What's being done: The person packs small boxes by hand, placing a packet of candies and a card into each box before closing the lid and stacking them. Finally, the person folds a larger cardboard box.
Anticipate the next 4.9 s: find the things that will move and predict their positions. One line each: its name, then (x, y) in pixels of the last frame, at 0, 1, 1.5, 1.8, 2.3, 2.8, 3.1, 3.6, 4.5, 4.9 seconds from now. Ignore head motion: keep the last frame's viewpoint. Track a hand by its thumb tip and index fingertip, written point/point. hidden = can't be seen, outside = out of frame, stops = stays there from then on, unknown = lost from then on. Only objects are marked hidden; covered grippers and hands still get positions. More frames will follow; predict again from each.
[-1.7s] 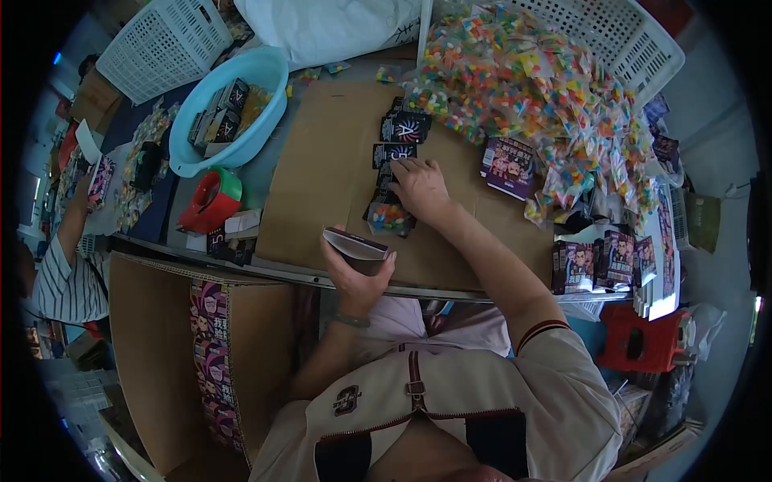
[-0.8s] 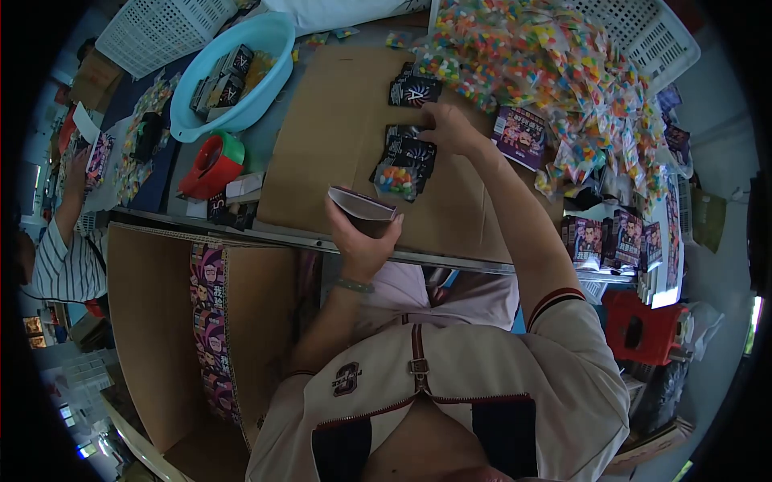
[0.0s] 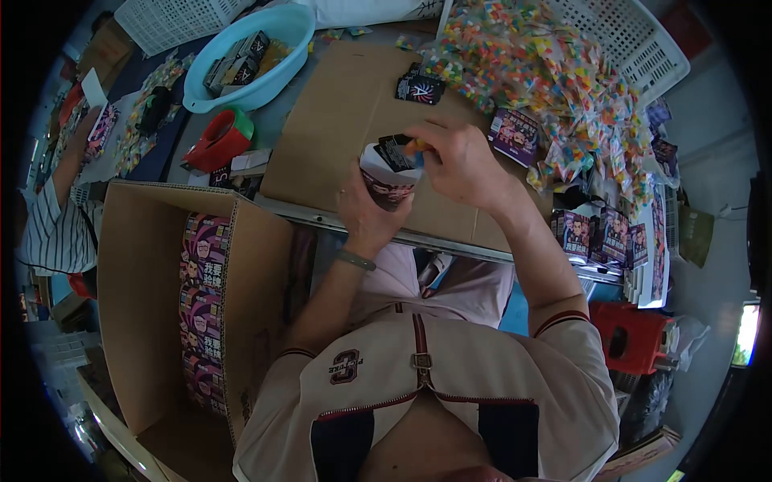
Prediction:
small purple printed box: (388, 182) (395, 194) (395, 194) (397, 198) (401, 200) (481, 210) (569, 220) (577, 235) stops
small purple printed box: (515, 135) (515, 135) (515, 135) (515, 135) (515, 135) (515, 135) (515, 135) (507, 135) (432, 209) (440, 204)
bunch of black cards: (396, 152) (394, 191) (397, 189) hidden hidden hidden hidden hidden hidden hidden
left hand: (407, 195)/(357, 156) (385, 210)/(368, 193) (372, 192)/(367, 183) (374, 197)/(375, 186) (381, 191)/(381, 179) (467, 196)/(468, 187) (482, 223)/(484, 219) (437, 217)/(439, 215) (411, 194)/(403, 168) (417, 176)/(419, 165)
right hand: (427, 155)/(408, 136) (417, 193)/(421, 178) (419, 202)/(419, 187) (416, 207)/(413, 189) (417, 197)/(415, 190) (476, 223)/(496, 183) (561, 228)/(582, 207) (496, 139)/(514, 118) (462, 184)/(477, 166) (458, 186)/(477, 167)

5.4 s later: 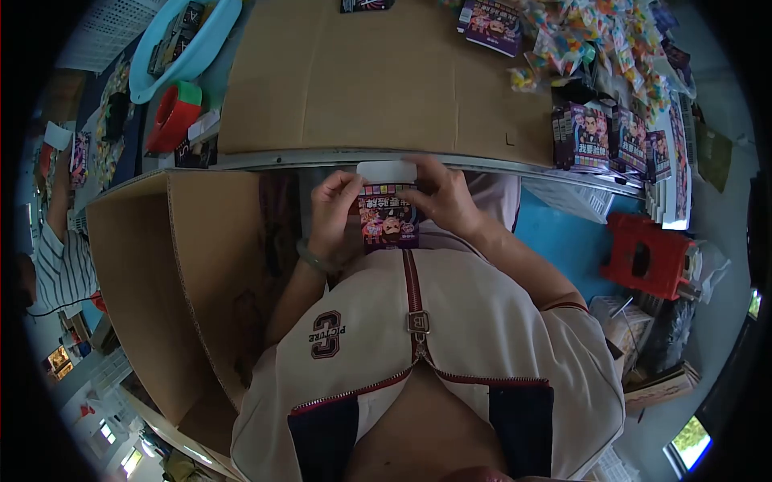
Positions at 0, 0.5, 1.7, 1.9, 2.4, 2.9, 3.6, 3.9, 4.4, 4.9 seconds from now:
small purple printed box: (387, 212) (391, 229) (399, 230) (369, 204) (316, 111) (324, 117) stops
clear packet of colorful candies: hidden hidden hidden hidden hidden outside (349, 26) (348, 37) (352, 44) (352, 44)
bunch of black cards: (365, 5) (365, 5) (365, 5) (365, 5) (365, 5) (365, 5) outside (355, 2) (355, 10) (346, 14)
left hand: (361, 180)/(363, 183) (366, 203)/(365, 201) (377, 202)/(391, 200) (338, 167)/(354, 166) (352, 115)/(272, 98) (357, 120)/(288, 102) stops
right hand: (403, 191)/(406, 166) (406, 208)/(406, 199) (428, 213)/(417, 206) (415, 200)/(380, 180) (346, 104)/(341, 91) outside (360, 42)/(362, 23) (359, 46)/(365, 31) (383, 5)/outside outside

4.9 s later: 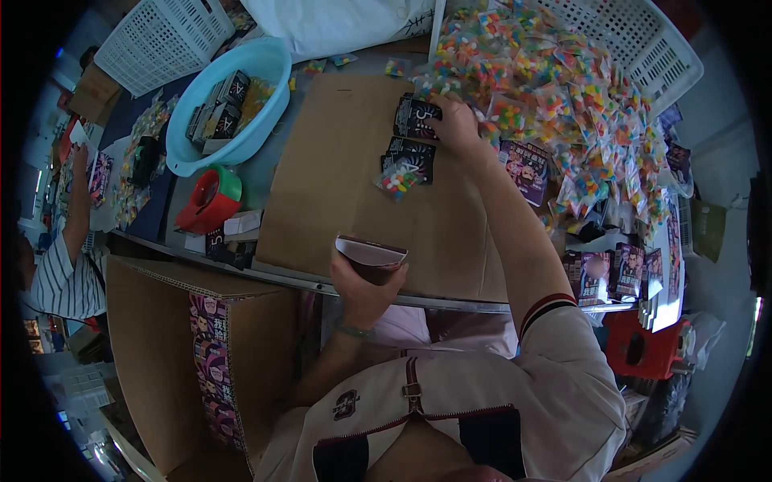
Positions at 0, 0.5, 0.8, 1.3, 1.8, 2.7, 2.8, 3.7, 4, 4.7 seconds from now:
small purple printed box: (370, 258) (372, 256) (373, 256) (371, 257) (372, 256) (391, 188) (388, 196) (396, 250) (391, 258) (389, 257)
clear packet of colorful candies: (398, 178) (398, 178) (398, 178) (398, 178) (398, 178) hidden hidden hidden (409, 241) (391, 240)
bunch of black cards: (410, 157) (410, 157) (410, 157) (410, 157) (410, 157) (426, 180) (424, 183) (377, 295) (366, 309) (377, 275)
left hand: (402, 268)/(340, 237) (401, 267)/(340, 237) (401, 266)/(339, 237) (401, 267)/(339, 237) (398, 265)/(344, 240) (413, 216)/(380, 169) (411, 226)/(377, 177) (418, 258)/(353, 225) stops
right hand: (432, 120)/(432, 98) (436, 141)/(426, 123) (440, 142)/(435, 126) (435, 129)/(430, 118) (477, 161)/(468, 142) (409, 183)/(420, 159) (406, 183)/(423, 156) (412, 248)/(376, 218) (413, 250)/(401, 225) (399, 260)/(395, 221)

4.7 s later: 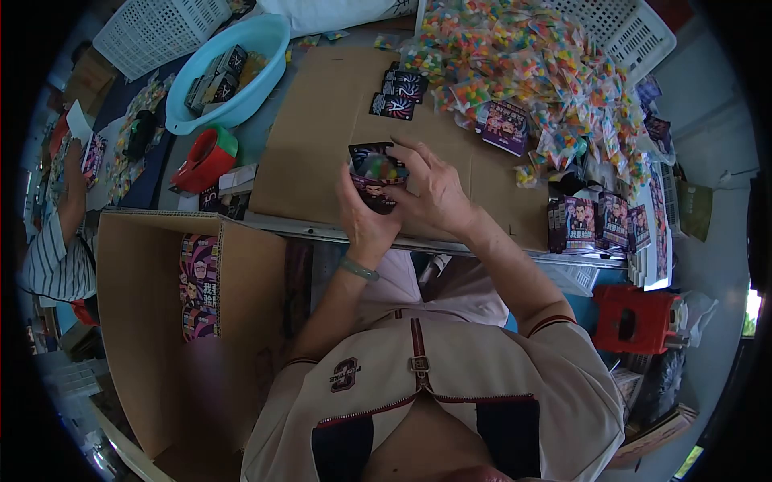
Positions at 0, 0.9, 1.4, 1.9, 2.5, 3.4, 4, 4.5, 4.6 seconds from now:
small purple printed box: (379, 190) (380, 191) (386, 197) (397, 201) (396, 206) (401, 195) stops
bunch of black cards: (372, 155) (381, 173) (384, 198) (397, 201) (397, 199) (461, 143) (445, 182) stops
left hand: (407, 195)/(345, 161) (392, 205)/(348, 178) (382, 210)/(358, 200) (382, 214)/(373, 197) (378, 219)/(385, 208) (384, 208)/(382, 197) stops
right hand: (389, 188)/(385, 146) (399, 192)/(402, 158) (401, 211)/(397, 185) (415, 209)/(419, 190) (413, 190)/(418, 184) (480, 154)/(481, 151) (458, 201)/(458, 182) (453, 201)/(465, 178) (452, 200)/(466, 174)

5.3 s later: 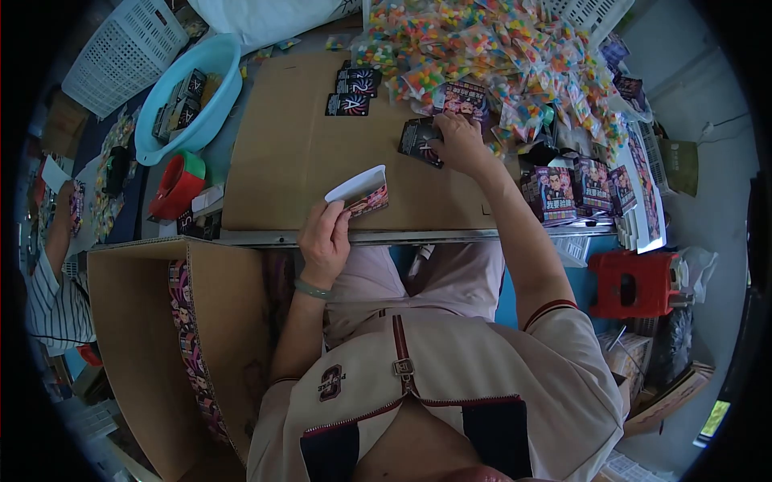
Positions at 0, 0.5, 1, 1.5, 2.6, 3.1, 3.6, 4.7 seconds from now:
small purple printed box: (361, 195) (360, 193) (361, 197) (344, 210) stops
bunch of black cards: (422, 141) (419, 154) (406, 179) (403, 196) stops
left hand: (344, 212)/(339, 201) (344, 211)/(340, 200) (345, 215)/(340, 205) (330, 228)/(323, 220) stops
right hand: (433, 145)/(435, 128) (428, 160)/(435, 127) (411, 198)/(419, 167) (414, 225)/(416, 198) (411, 210)/(422, 185) (418, 192)/(418, 179) (402, 211)/(417, 184) (412, 188)/(409, 169)

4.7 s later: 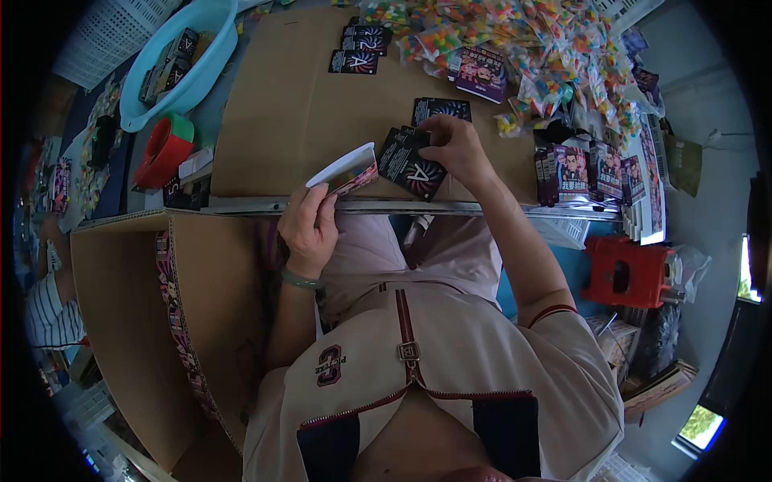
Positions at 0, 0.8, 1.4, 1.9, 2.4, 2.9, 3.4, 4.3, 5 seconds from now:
small purple printed box: (346, 174) (347, 170) (340, 186) (354, 170) (353, 170) (351, 179) (353, 181) (379, 182) (573, 173)
bunch of black cards: (411, 160) (412, 155) (377, 161) (340, 169) (348, 168) (351, 173) hidden hidden hidden
left hand: (332, 195)/(323, 184) (321, 192)/(322, 178) (326, 194)/(324, 181) (326, 190)/(316, 180) (324, 185)/(317, 173) (319, 177)/(316, 170) (331, 177)/(330, 164) (367, 168)/(371, 153) (418, 179)/(418, 175)
right hand: (422, 155)/(420, 133) (429, 157)/(436, 138) (353, 183)/(329, 179) (372, 171)/(362, 151) (379, 171)/(381, 150) (382, 180)/(377, 165) (374, 178)/(370, 166) (384, 206)/(401, 146) (541, 141)/(557, 119)

